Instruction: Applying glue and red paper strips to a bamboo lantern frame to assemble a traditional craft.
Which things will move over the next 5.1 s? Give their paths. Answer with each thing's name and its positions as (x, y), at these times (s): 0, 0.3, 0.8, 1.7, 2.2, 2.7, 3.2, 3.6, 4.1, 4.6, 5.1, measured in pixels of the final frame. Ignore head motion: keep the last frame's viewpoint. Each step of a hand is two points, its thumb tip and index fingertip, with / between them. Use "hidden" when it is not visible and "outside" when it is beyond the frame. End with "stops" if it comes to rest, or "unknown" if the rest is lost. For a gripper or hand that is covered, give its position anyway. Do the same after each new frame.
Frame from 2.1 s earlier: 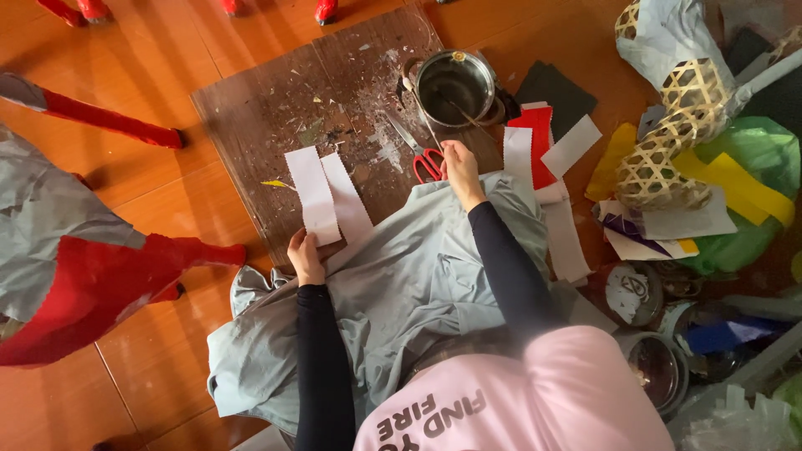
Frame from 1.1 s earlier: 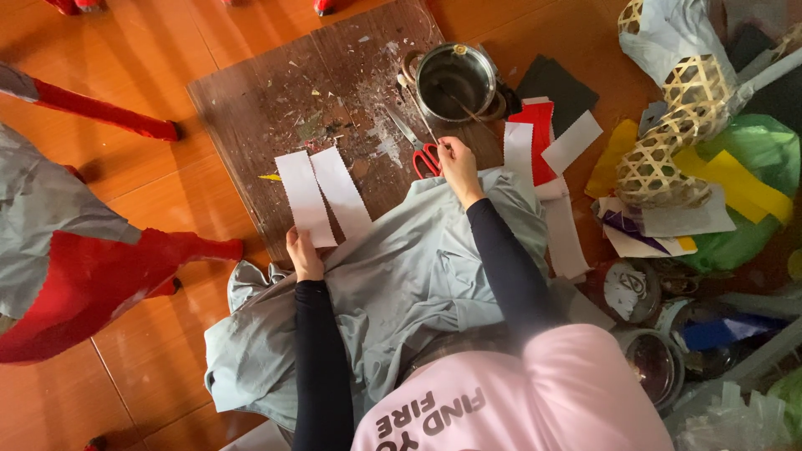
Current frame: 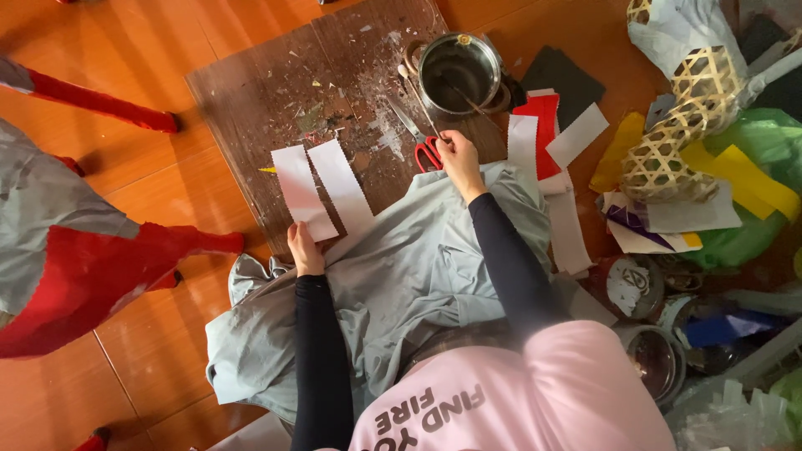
red paper strip with white back: (302, 194) (303, 193) (303, 192) (302, 191) (282, 194) (280, 194) (285, 194) (284, 193) (296, 190) stops
glue applicator stick: (420, 101) (419, 102) (420, 102) (419, 103) (418, 102) (415, 103) (415, 103) (413, 100) (333, 174) (263, 174) (327, 227)
left hand: (301, 220)/(304, 216) (302, 221)/(306, 219) (305, 217)/(308, 221) (307, 218)/(309, 220) (296, 224)/(285, 215) (289, 225)/(294, 216) (302, 221)/(299, 216) (304, 221)/(297, 216) (303, 216)/(309, 210) (310, 220)/(313, 211) (307, 222)/(316, 213)
right hand: (437, 139)/(438, 136) (439, 139)/(438, 136) (439, 140)/(439, 136) (438, 140)/(438, 137) (437, 140)/(437, 136) (436, 140)/(436, 137) (434, 139)/(434, 137) (433, 138)/(432, 136) (373, 189)/(366, 178) (310, 181)/(286, 174) (370, 243)/(354, 238)

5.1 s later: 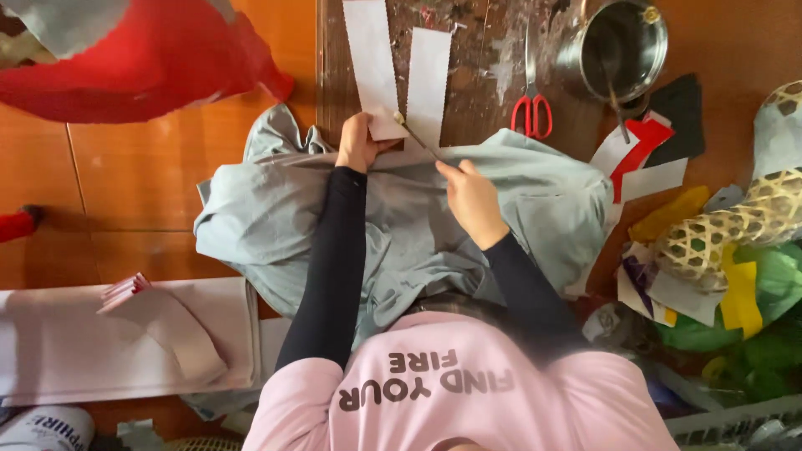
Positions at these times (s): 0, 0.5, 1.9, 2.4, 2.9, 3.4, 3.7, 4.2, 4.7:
glue applicator stick: (420, 140) (427, 160) (382, 41) (385, 35) (613, 59) (620, 96) stops
right hand: (450, 181)/(436, 166) (460, 197)/(451, 180) (409, 89)/(394, 67) (403, 84)/(396, 63) (585, 84)/(578, 80) (485, 120)/(477, 117) (455, 136)/(454, 132) stops

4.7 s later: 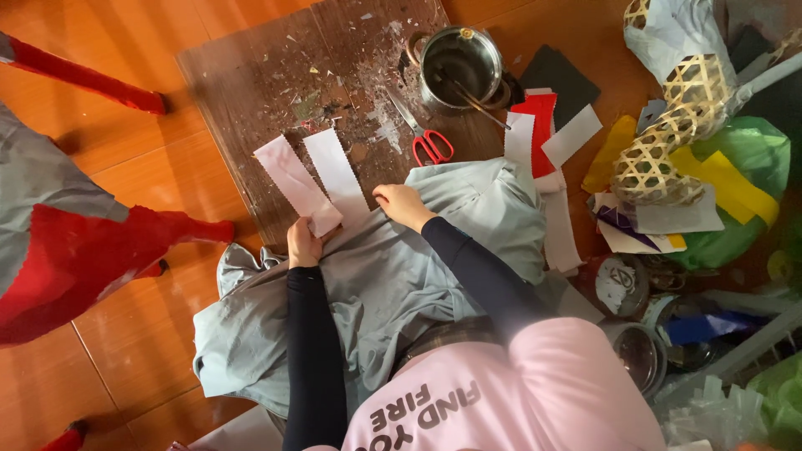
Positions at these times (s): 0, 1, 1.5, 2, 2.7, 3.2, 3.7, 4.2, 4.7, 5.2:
red paper strip with white back: (297, 185) (297, 184) (298, 180) (298, 181) (295, 179) (295, 181) (281, 192) (203, 295) (97, 362) outside
left hand: (307, 216)/(313, 211) (309, 215)/(316, 207) (312, 215)/(315, 216) (314, 219)/(321, 210) (327, 224)/(325, 215) (327, 219)/(321, 216) (305, 219)/(298, 215) (163, 359)/(144, 378) (21, 447)/(25, 445) outside
right hand: (376, 196)/(374, 193) (366, 209)/(353, 196) (346, 222)/(332, 210) (345, 220)/(338, 214) (343, 212)/(341, 208) (344, 207)/(344, 205) (319, 223)/(312, 189) (259, 223)/(252, 217) (200, 259)/(148, 231) (96, 254)/(34, 234)

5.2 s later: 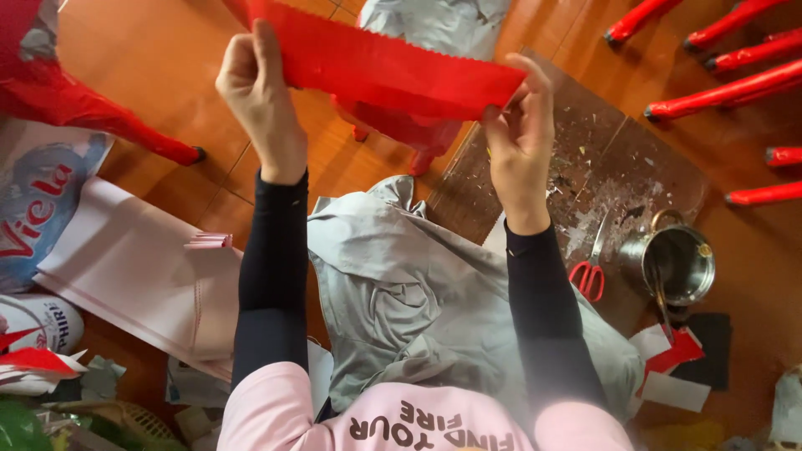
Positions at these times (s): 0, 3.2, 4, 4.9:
red paper strip with white back: (382, 70) (404, 54) (420, 61) (420, 56)
left hand: (260, 28)/(279, 60) (337, 3)/(343, 15) (378, 55)/(382, 25) (380, 73)/(394, 50)
right hand: (482, 109)/(501, 69) (478, 114)/(472, 112) (481, 113)/(478, 117) (480, 109)/(484, 108)

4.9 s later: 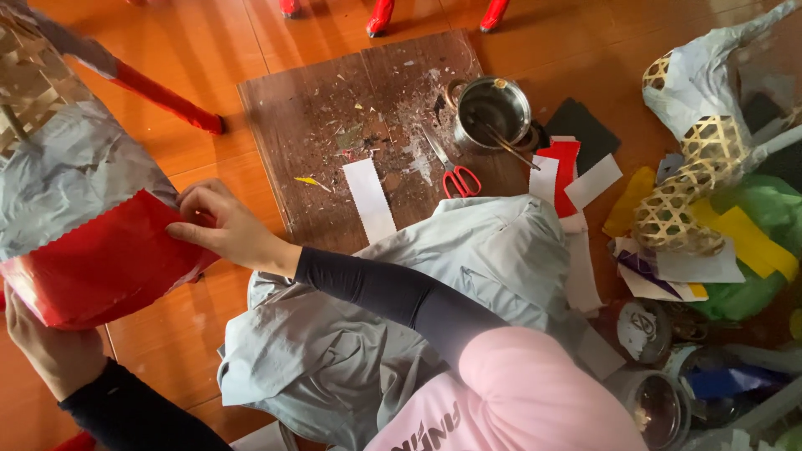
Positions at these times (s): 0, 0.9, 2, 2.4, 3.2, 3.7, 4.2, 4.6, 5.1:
red paper strip with white back: (370, 200) (370, 200) (361, 202) (378, 207) (347, 221) (359, 221) (344, 224) (340, 222) (334, 224)
glue applicator stick: (508, 145) (508, 145) (508, 145) (508, 145) (508, 145) (508, 145) (502, 139) (500, 132) (465, 143)
left hand: (71, 298)/(51, 279) outside (129, 372)/(138, 348) (374, 256)/(368, 256) (357, 246)/(346, 237) (368, 249)/(373, 244) (356, 256)/(357, 242) (351, 252)/(352, 239) (347, 256)/(345, 240)
right hand: (173, 232)/(183, 222) (185, 237)/(150, 208) (337, 235)/(333, 226) (395, 233)/(389, 226) (361, 212)/(354, 226) (367, 208)/(362, 193) (493, 148)/(489, 145) (514, 142)/(512, 140) (466, 173)/(459, 166)

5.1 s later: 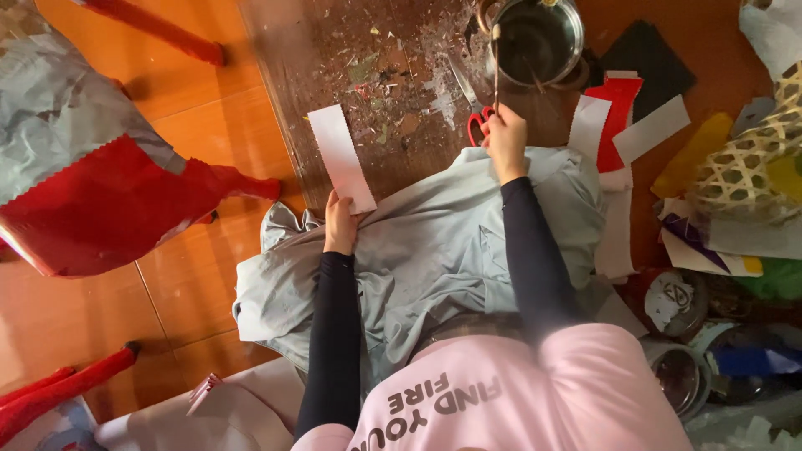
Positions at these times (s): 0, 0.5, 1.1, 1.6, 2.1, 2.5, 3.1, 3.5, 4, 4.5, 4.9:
red paper strip with white back: (341, 159) (340, 161) (335, 163) (340, 160) (341, 161) (347, 163) (346, 161) (344, 167) (340, 170) (348, 176) (346, 181)
glue applicator stick: (496, 75) (408, 110) (330, 149) (384, 216) (390, 197) (320, 146) (324, 141) (408, 83) (524, 103) stops
left hand: (350, 199)/(349, 181) (345, 194)/(349, 183) (345, 197)/(354, 189) (351, 194)/(357, 188) (349, 195)/(359, 188) (355, 197)/(361, 190) (355, 193)/(364, 184) (347, 196)/(354, 194) (346, 200)/(355, 191) (350, 203)/(362, 195) (334, 207)/(322, 200)
right hand: (491, 115)/(484, 105) (440, 144)/(430, 136) (369, 174)/(349, 157) (427, 240)/(413, 225) (430, 222)/(418, 207) (357, 168)/(347, 155) (363, 167)/(354, 151) (419, 126)/(422, 110) (499, 116)/(486, 115) (390, 223)/(377, 216) (381, 214)/(377, 210)

